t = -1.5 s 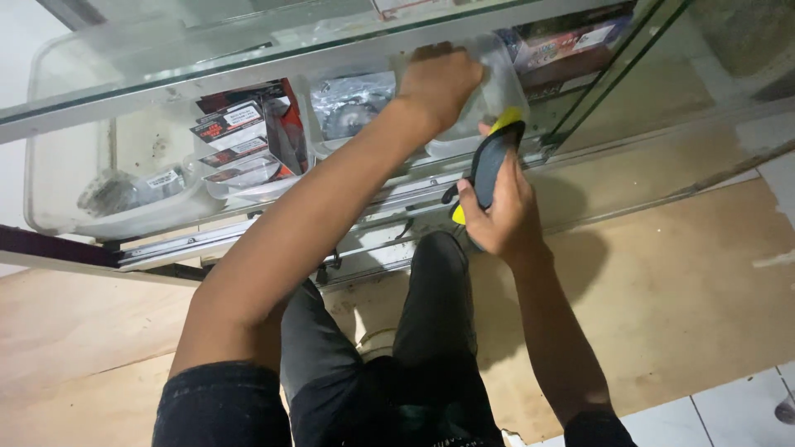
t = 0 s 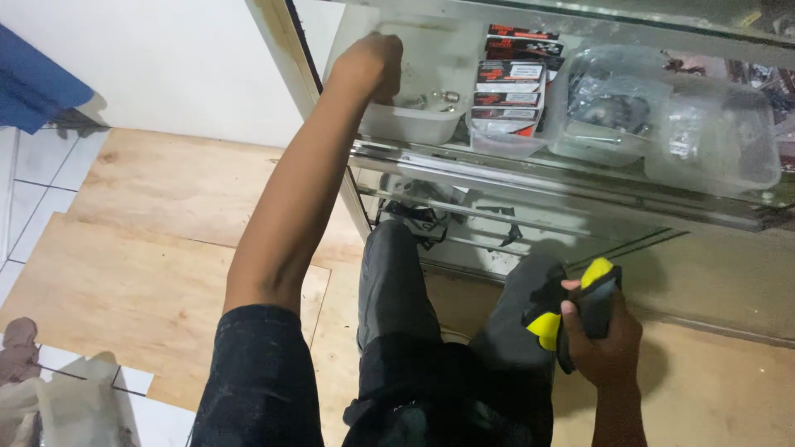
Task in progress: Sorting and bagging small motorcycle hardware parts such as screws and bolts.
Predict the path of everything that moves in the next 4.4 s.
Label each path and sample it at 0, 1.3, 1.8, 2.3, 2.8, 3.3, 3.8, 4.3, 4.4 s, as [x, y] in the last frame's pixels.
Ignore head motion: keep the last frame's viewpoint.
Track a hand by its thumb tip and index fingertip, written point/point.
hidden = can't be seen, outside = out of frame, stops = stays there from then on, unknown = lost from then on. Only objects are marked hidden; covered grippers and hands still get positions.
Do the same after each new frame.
grey and yellow cloth: [579, 310] [562, 297] [502, 294] [510, 286] [479, 269] [476, 287] [491, 280] [509, 307] [506, 318]
small clear parts bag with white label: hidden hidden [515, 221] [488, 251] [461, 244] [468, 238] [470, 261] [477, 284] [476, 289]
left hand: [382, 76]/[383, 71] [405, 72]/[405, 62] [504, 226]/[496, 206] [485, 244]/[495, 264] [469, 248]/[485, 239] [464, 242]/[483, 233] [469, 255]/[485, 249] [476, 279]/[487, 260] [481, 282]/[493, 261]
right hand: [565, 305]/[572, 287] [554, 298]/[558, 279] [504, 278]/[522, 260] [493, 272]/[497, 281] [477, 295]/[478, 255] [480, 326]/[486, 285] [486, 309]/[484, 267] [510, 320]/[513, 318] [513, 327]/[511, 317]

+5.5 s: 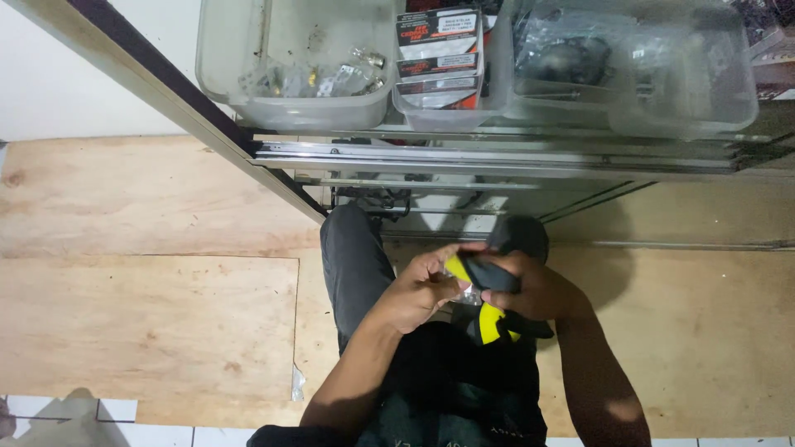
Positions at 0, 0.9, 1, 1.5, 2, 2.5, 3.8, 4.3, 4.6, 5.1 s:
grey and yellow cloth: [492, 292] [500, 294] [498, 305] [462, 257] [484, 248] [459, 294] [472, 295] [471, 303] [471, 284] [474, 281]
small clear parts bag with white label: [462, 288] [455, 265] [453, 261] [435, 234] [446, 240] [454, 243] [443, 242] [454, 247] [454, 240] [443, 249]
left hand: [472, 283]/[480, 251] [455, 256]/[472, 230] [449, 247]/[467, 225] [435, 225]/[453, 235] [430, 232]/[454, 229] [413, 220]/[466, 214] [429, 227]/[451, 222] [435, 225]/[465, 226] [437, 228]/[461, 230] [425, 227]/[452, 228]
right hand: [490, 297]/[486, 292] [505, 306]/[497, 270] [506, 310]/[494, 278] [461, 288]/[457, 243] [476, 279]/[483, 233] [454, 314]/[450, 304] [474, 308]/[473, 304] [466, 317]/[470, 314] [466, 304]/[474, 298] [474, 304]/[476, 302]

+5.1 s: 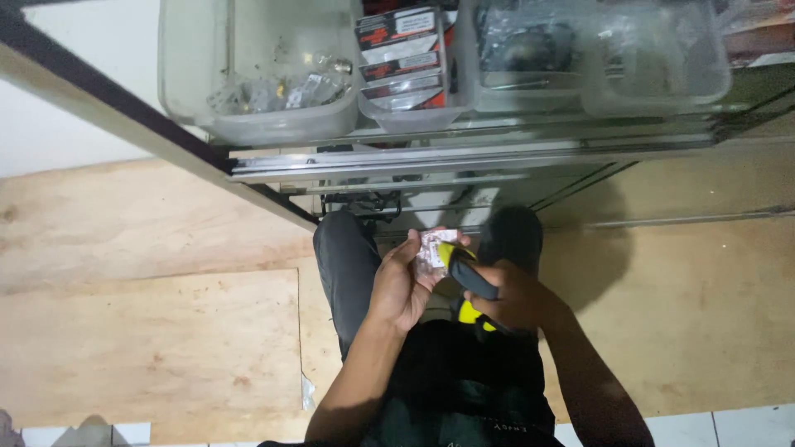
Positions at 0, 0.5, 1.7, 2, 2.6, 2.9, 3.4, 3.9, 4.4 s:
grey and yellow cloth: [470, 279] [467, 285] [465, 307] [440, 276] [460, 253] [441, 268] [464, 284] [479, 292] [474, 284]
small clear parts bag with white label: [435, 250] [431, 253] [439, 252] [452, 247] [436, 252] [426, 266] [437, 246] [434, 248] [428, 249]
left hand: [414, 230]/[442, 228] [413, 230]/[442, 228] [397, 232]/[444, 224] [409, 239]/[449, 232] [414, 247]/[429, 233] [413, 241]/[433, 229] [417, 232]/[441, 221] [410, 237]/[434, 227] [402, 240]/[427, 229]
right hand: [471, 302]/[473, 299] [478, 305]/[459, 290] [463, 328]/[467, 325] [441, 304]/[428, 279] [445, 279]/[449, 248] [446, 295]/[433, 254] [466, 315]/[462, 273] [481, 318]/[479, 293] [472, 308]/[470, 297]

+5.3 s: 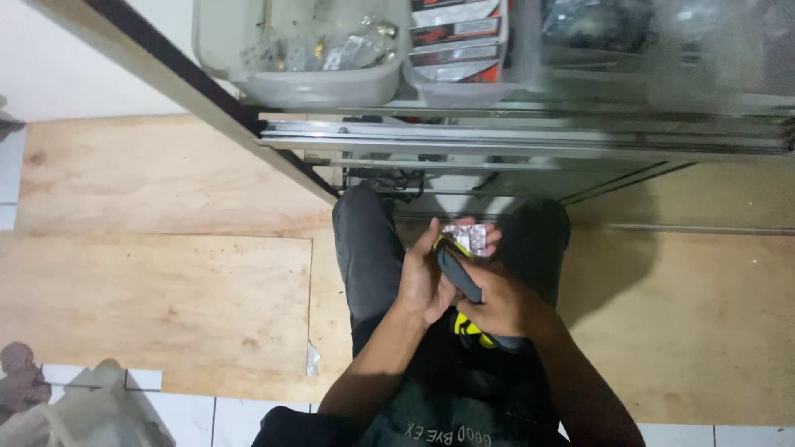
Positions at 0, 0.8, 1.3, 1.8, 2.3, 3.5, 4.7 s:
grey and yellow cloth: [462, 284] [474, 287] [474, 270] [475, 245] [474, 248] [507, 267] [476, 271]
small clear parts bag with white label: [465, 240] [466, 243] [449, 234] [455, 246] [450, 241] stops
left hand: [434, 220]/[471, 219] [441, 225]/[475, 223] [424, 218]/[460, 211] [435, 232]/[457, 222] [432, 225]/[454, 218] [436, 221]/[458, 208] [432, 245]/[450, 233]
right hand: [460, 301]/[449, 290] [464, 303]/[475, 303] [467, 295]/[463, 287] [477, 281]/[473, 230] [472, 281]/[474, 233] [496, 276]/[497, 248] [468, 294]/[488, 266]

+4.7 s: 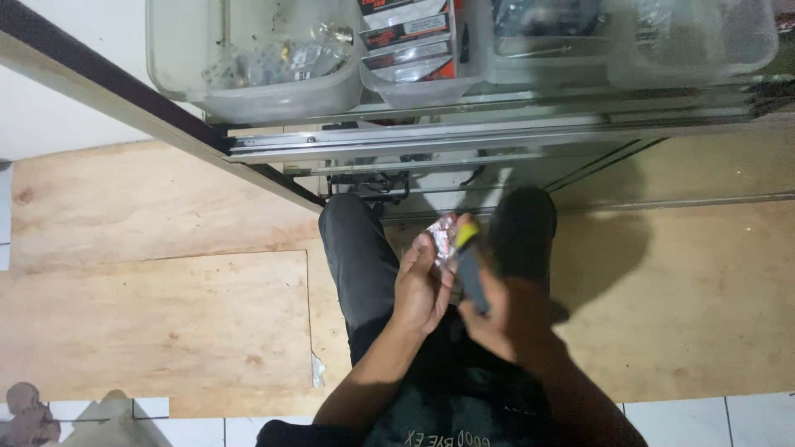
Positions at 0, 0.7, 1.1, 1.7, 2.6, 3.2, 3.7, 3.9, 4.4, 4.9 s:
grey and yellow cloth: [471, 271] [469, 255] [472, 249] [451, 273] [464, 296] [486, 294] [458, 301] [461, 274] [459, 268] [453, 271]
small clear parts bag with white label: [442, 240] [446, 248] [453, 252] [458, 240] [447, 245] [435, 243] [444, 248] [433, 253] [435, 263] [439, 260]
left hand: [423, 249]/[440, 235] [436, 242]/[457, 231] [450, 250]/[470, 230] [406, 221]/[472, 221] [418, 223]/[464, 217] [409, 221]/[450, 210] [386, 223]/[448, 213] [396, 227]/[460, 215] [429, 230]/[456, 215] [445, 284]/[437, 208]
right hand: [465, 295]/[483, 265] [470, 289]/[468, 236] [468, 279]/[468, 261] [457, 309]/[436, 269] [457, 315]/[467, 316] [490, 311]/[485, 294] [465, 333]/[472, 325] [450, 283]/[454, 277] [463, 305]/[455, 267] [464, 312]/[452, 269]

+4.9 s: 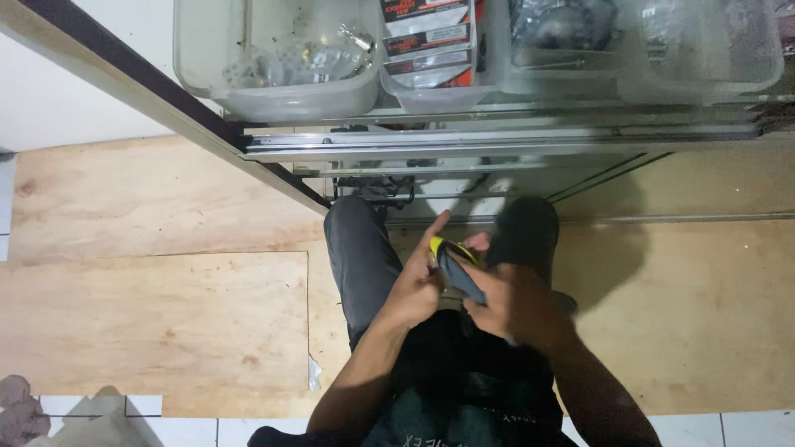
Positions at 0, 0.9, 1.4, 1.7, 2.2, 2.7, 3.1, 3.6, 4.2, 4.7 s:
grey and yellow cloth: [457, 271] [476, 269] [475, 279] [513, 235] [485, 239] [500, 247] [474, 215] [489, 193] [498, 218] [524, 191]
small clear parts bag with white label: [444, 259] [449, 255] [446, 260] [465, 260] [460, 249] [459, 206] [456, 210] [471, 202] [474, 205] [485, 194]
left hand: [452, 282]/[443, 208] [454, 259]/[463, 227] [457, 254]/[454, 211] [466, 256]/[468, 214] [463, 230]/[474, 216] [439, 212]/[459, 199] [455, 199]/[475, 178] [468, 211]/[479, 178] [472, 222]/[482, 169] [475, 231]/[484, 168]
right hand: [467, 311]/[455, 269] [464, 311]/[470, 294] [476, 322]/[473, 292] [506, 278]/[526, 269] [478, 267]/[481, 230] [478, 211]/[492, 212] [477, 250]/[472, 194] [485, 231]/[493, 169] [492, 264]/[493, 232] [511, 237]/[518, 188]

